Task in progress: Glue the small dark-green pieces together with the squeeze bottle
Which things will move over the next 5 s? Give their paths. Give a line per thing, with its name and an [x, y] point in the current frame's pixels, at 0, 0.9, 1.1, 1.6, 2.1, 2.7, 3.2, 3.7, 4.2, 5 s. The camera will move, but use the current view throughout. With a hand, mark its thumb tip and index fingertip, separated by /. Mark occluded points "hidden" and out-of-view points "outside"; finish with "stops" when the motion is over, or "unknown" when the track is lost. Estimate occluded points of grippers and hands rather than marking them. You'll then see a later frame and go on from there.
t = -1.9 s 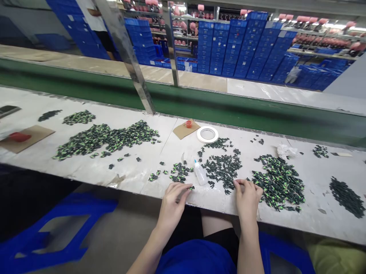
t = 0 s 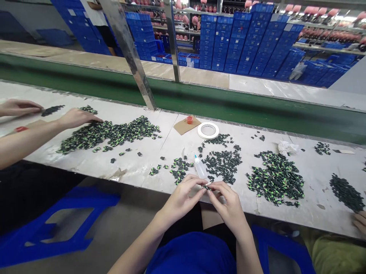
clear squeeze bottle with blue tip: [200, 168] [200, 168] [200, 168] [200, 168] [200, 168] [200, 168] [219, 169] [231, 186] [222, 186] [221, 186]
small dark piece with lime-green marks: hidden hidden hidden hidden hidden hidden [197, 169] [201, 181] stops
left hand: [203, 189]/[208, 185] [203, 189]/[207, 188] [203, 191]/[207, 189] [204, 190]/[209, 189] [206, 189]/[212, 193] [189, 164]/[192, 164] [196, 170]/[198, 171] [198, 182]/[202, 178] [198, 181]/[200, 180] [198, 181]/[200, 181]
right hand: [210, 192]/[205, 189] [209, 191]/[204, 191] [210, 191]/[205, 192] [210, 192]/[207, 193] [210, 194]/[209, 196] [202, 176]/[213, 167] [214, 175]/[218, 171] [233, 185]/[229, 189] [223, 184]/[222, 190] [222, 183]/[223, 193]

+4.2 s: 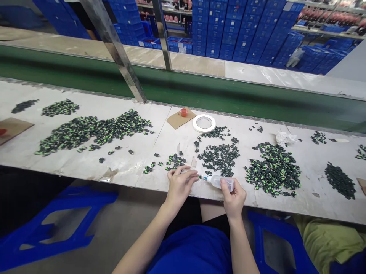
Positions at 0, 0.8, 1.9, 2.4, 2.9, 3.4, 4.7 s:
clear squeeze bottle with blue tip: [221, 182] [219, 182] [195, 170] [195, 170] [195, 170] [195, 170] [193, 174]
small dark piece with lime-green marks: [200, 177] [200, 177] [183, 175] [192, 180] [199, 183] [207, 188] hidden
small dark-green piece: hidden hidden hidden [204, 175] [201, 182] [208, 187] hidden
left hand: [196, 176]/[198, 175] [196, 176]/[198, 176] [179, 177]/[182, 175] [188, 183]/[192, 178] [197, 186]/[202, 182] [204, 189]/[209, 188] [181, 165]/[189, 167]
right hand: [222, 179]/[221, 185] [221, 178]/[221, 187] [207, 163]/[203, 162] [206, 171]/[203, 171] [203, 185]/[200, 185] [210, 190]/[209, 181] [191, 177]/[195, 169]

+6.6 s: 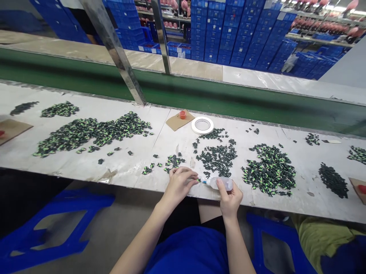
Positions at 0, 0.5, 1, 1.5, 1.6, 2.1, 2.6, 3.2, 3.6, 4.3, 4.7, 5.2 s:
clear squeeze bottle with blue tip: [220, 183] [197, 178] [192, 173] stops
small dark piece with lime-green marks: [199, 180] [174, 173] [178, 176] [195, 185] [198, 187] [206, 187] [210, 189] [214, 197] [217, 194] [211, 196] [209, 192] [196, 191]
small dark-green piece: hidden hidden [207, 175] [208, 178] [208, 184] [209, 184] [214, 188] [217, 197] [218, 194] [214, 195] [227, 187] [231, 187]
left hand: [196, 181]/[198, 178] [174, 172]/[176, 172] [175, 178]/[177, 175] [191, 188]/[195, 185] [195, 189]/[199, 186] [202, 191]/[207, 187] [208, 192]/[212, 190] [212, 197]/[216, 197] [212, 194]/[222, 192] [208, 192]/[217, 194] [205, 192]/[211, 191] [195, 193]/[197, 190]
right hand: [220, 179]/[220, 187] [191, 180]/[200, 168] [205, 178]/[205, 177] [213, 179]/[206, 179] [212, 182]/[206, 185] [211, 186]/[205, 185] [215, 191]/[211, 183] [216, 199]/[214, 191] [217, 196]/[217, 187] [212, 197]/[214, 185] [229, 191]/[227, 191] [205, 183]/[211, 172]

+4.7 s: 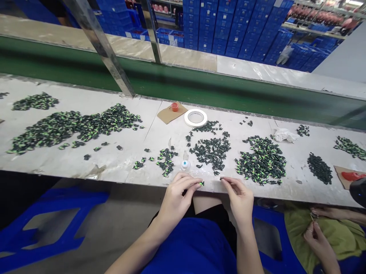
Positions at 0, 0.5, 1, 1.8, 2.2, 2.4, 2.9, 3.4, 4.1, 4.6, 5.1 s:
clear squeeze bottle with blue tip: [185, 165] [185, 165] [197, 171] [209, 175] [210, 175] [210, 175] [210, 175] [216, 171] [189, 165] stops
small dark piece with lime-green marks: [202, 183] [190, 183] [180, 177] [189, 175] [189, 175] [190, 175] [189, 175] [187, 174] [175, 176] [208, 183] [207, 184]
small dark-green piece: [221, 178] [224, 178] [227, 177] hidden hidden hidden hidden hidden [231, 179] [218, 183] [210, 183]
left hand: [198, 183]/[204, 182] [188, 185]/[190, 182] [177, 178]/[180, 176] [186, 176]/[190, 174] [186, 177]/[190, 174] [186, 176]/[190, 174] [187, 176]/[190, 175] [184, 175]/[186, 174] [172, 179]/[173, 173] [205, 184]/[209, 183] [205, 185]/[210, 185]
right hand: [222, 182]/[221, 182] [199, 175]/[205, 165] [194, 177]/[200, 172] [213, 173]/[213, 176] [213, 173]/[212, 176] [213, 173]/[213, 177] [213, 172]/[213, 177] [216, 173]/[219, 171] [231, 179]/[232, 176] [222, 182]/[220, 184] [212, 184]/[210, 187]

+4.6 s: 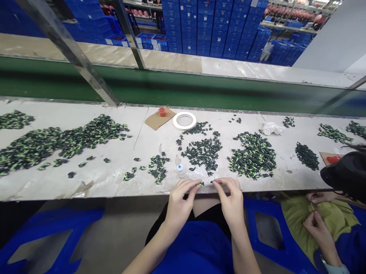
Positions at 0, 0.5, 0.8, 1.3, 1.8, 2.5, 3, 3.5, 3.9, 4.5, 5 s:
clear squeeze bottle with blue tip: [180, 169] [180, 169] [180, 169] [180, 169] [180, 169] [180, 169] [181, 171] [222, 173] [211, 176] stops
small dark piece with lime-green marks: [202, 183] [201, 185] [202, 186] [205, 189] [205, 192] [254, 164] hidden hidden hidden hidden hidden
small dark-green piece: [212, 182] [203, 184] [203, 186] [206, 189] [206, 192] [254, 164] hidden hidden hidden hidden hidden
left hand: [198, 185]/[202, 183] [198, 187]/[204, 185] [199, 188]/[204, 186] [203, 191]/[206, 189] [203, 192]/[206, 192] [168, 175]/[170, 169] [165, 160]/[175, 158] [190, 176]/[194, 177] [188, 177]/[190, 175] stops
right hand: [216, 181]/[214, 183] [206, 184]/[204, 188] [206, 186]/[204, 189] [208, 191]/[205, 190] [208, 192]/[206, 194] [246, 166]/[247, 163] [178, 175]/[183, 166] [220, 175]/[221, 171] [211, 173]/[212, 179] stops

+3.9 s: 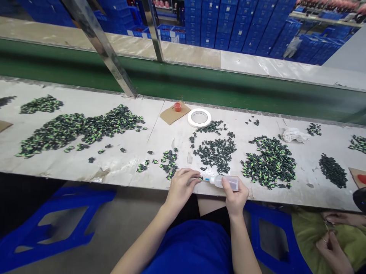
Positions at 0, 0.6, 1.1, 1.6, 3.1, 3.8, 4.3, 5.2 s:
clear squeeze bottle with blue tip: [225, 182] [223, 181] [222, 181] [234, 178] [188, 169] stops
small dark piece with lime-green marks: [201, 178] [201, 178] [201, 178] [201, 177] [194, 185] [202, 193] [208, 194] [209, 191]
small dark-green piece: hidden hidden hidden hidden [199, 185] [204, 194] [210, 195] [211, 192]
left hand: [198, 178]/[200, 176] [199, 177]/[200, 178] [198, 177]/[200, 178] [199, 178]/[202, 176] [191, 187]/[197, 184] [204, 193]/[205, 193] [211, 195]/[211, 193] [204, 189]/[208, 183]
right hand: [223, 177]/[224, 184] [222, 176]/[220, 182] [221, 176]/[221, 183] [231, 176]/[231, 176] [201, 188]/[200, 189] [214, 202]/[203, 200] [217, 206]/[210, 217] [214, 194]/[210, 194]

